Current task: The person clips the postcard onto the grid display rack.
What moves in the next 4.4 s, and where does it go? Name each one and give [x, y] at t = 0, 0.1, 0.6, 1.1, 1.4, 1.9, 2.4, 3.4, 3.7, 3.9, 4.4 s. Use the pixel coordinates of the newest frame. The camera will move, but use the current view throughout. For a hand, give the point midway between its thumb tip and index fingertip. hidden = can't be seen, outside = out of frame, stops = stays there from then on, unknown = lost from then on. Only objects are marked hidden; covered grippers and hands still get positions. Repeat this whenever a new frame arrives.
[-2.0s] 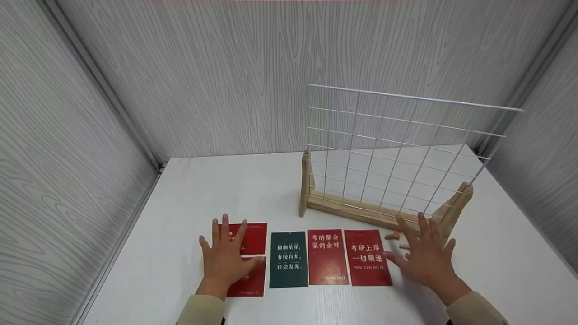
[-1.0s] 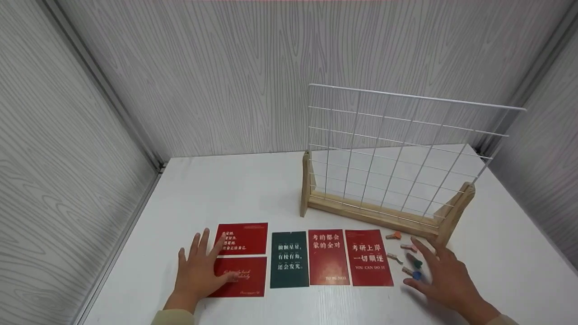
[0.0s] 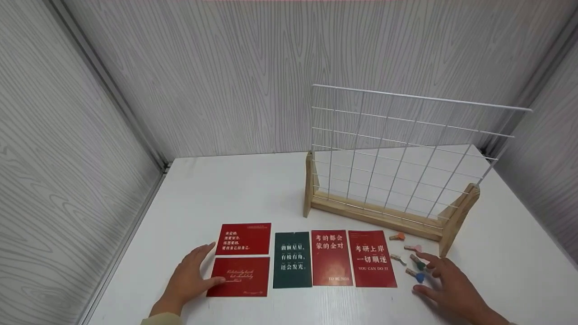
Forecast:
red postcard with cursive English text: [238, 276] [238, 276] [238, 276] [239, 277] [239, 277] [238, 279] [240, 278] [275, 241] [292, 233] [304, 228] [335, 214]
clothespin with blue heart: [415, 274] [415, 274] [415, 274] [415, 275] [416, 275] [417, 273] [421, 257] [426, 226] [426, 219] [425, 214] [430, 197]
left hand: [218, 256] [218, 257] [218, 261] [218, 262] [220, 260] [215, 262] [214, 256] [245, 218] [262, 211] [274, 205] [304, 191]
right hand: [408, 266] [408, 267] [408, 270] [407, 272] [408, 273] [411, 272] [414, 253] [421, 219] [421, 211] [420, 206] [428, 191]

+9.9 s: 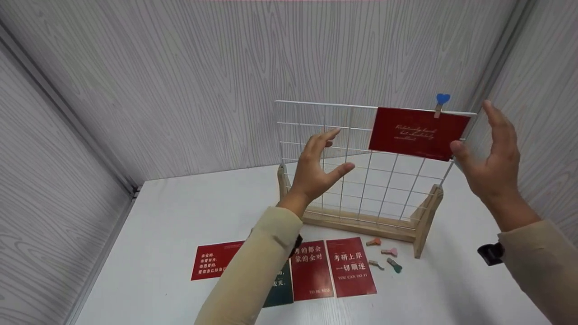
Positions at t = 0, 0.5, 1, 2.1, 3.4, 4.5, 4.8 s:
red landscape postcard with Chinese text: [218, 259] [218, 259] [218, 259] [218, 259] [216, 263] [215, 255] [217, 242]
left hand: [344, 143] [299, 166] [257, 195] [212, 233] [202, 250] [193, 239] [195, 225]
right hand: [463, 119] [456, 159] [437, 205] [398, 244] [390, 255] [395, 259] [391, 252]

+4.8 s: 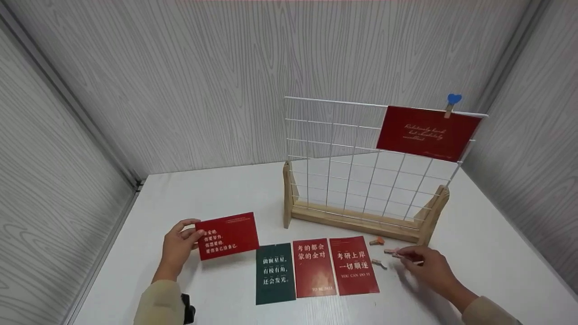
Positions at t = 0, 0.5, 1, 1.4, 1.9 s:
red landscape postcard with Chinese text: [227, 236] [250, 203] [279, 177] [296, 164] [312, 149]
clothespin with green heart: [399, 255] [400, 242] [395, 230] [394, 206] [388, 183]
left hand: [199, 220] [221, 186] [248, 160] [264, 146] [278, 130]
right hand: [395, 252] [396, 238] [392, 225] [392, 199] [388, 172]

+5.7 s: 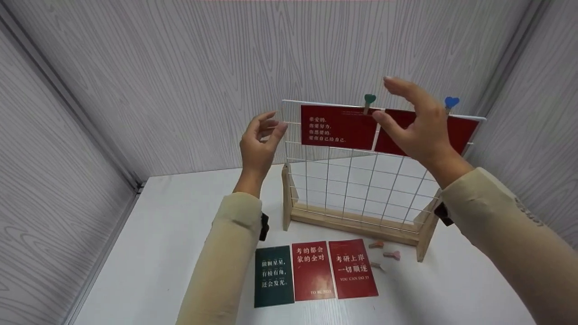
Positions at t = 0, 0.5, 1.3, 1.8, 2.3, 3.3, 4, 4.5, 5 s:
dark green postcard: [274, 275] [274, 275] [274, 275] [274, 275] [274, 275] [274, 275] [273, 275] [271, 269] [269, 262]
clothespin with white heart: [378, 266] [378, 266] [378, 266] [378, 266] [378, 266] [378, 266] [380, 265] [380, 259] [383, 243]
left hand: [277, 116] [269, 145] [249, 196] [242, 218] [247, 235] [256, 249] [257, 249] [252, 247] [251, 235]
right hand: [377, 94] [381, 128] [385, 196] [383, 228] [379, 252] [374, 261] [375, 261] [378, 256] [378, 237]

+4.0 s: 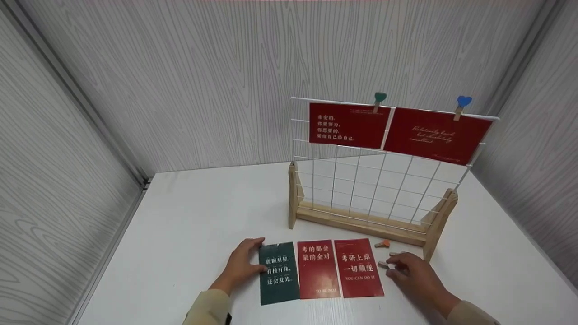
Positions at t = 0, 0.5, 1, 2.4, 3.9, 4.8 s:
dark green postcard: [278, 273] [276, 267] [275, 260] [311, 207] [326, 185] [328, 183]
clothespin with white heart: [387, 265] [387, 260] [391, 243] [361, 193] [342, 160] [339, 159]
left hand: [263, 247] [257, 244] [256, 233] [293, 181] [310, 158] [310, 159]
right hand: [381, 262] [384, 256] [384, 237] [361, 187] [341, 154] [338, 152]

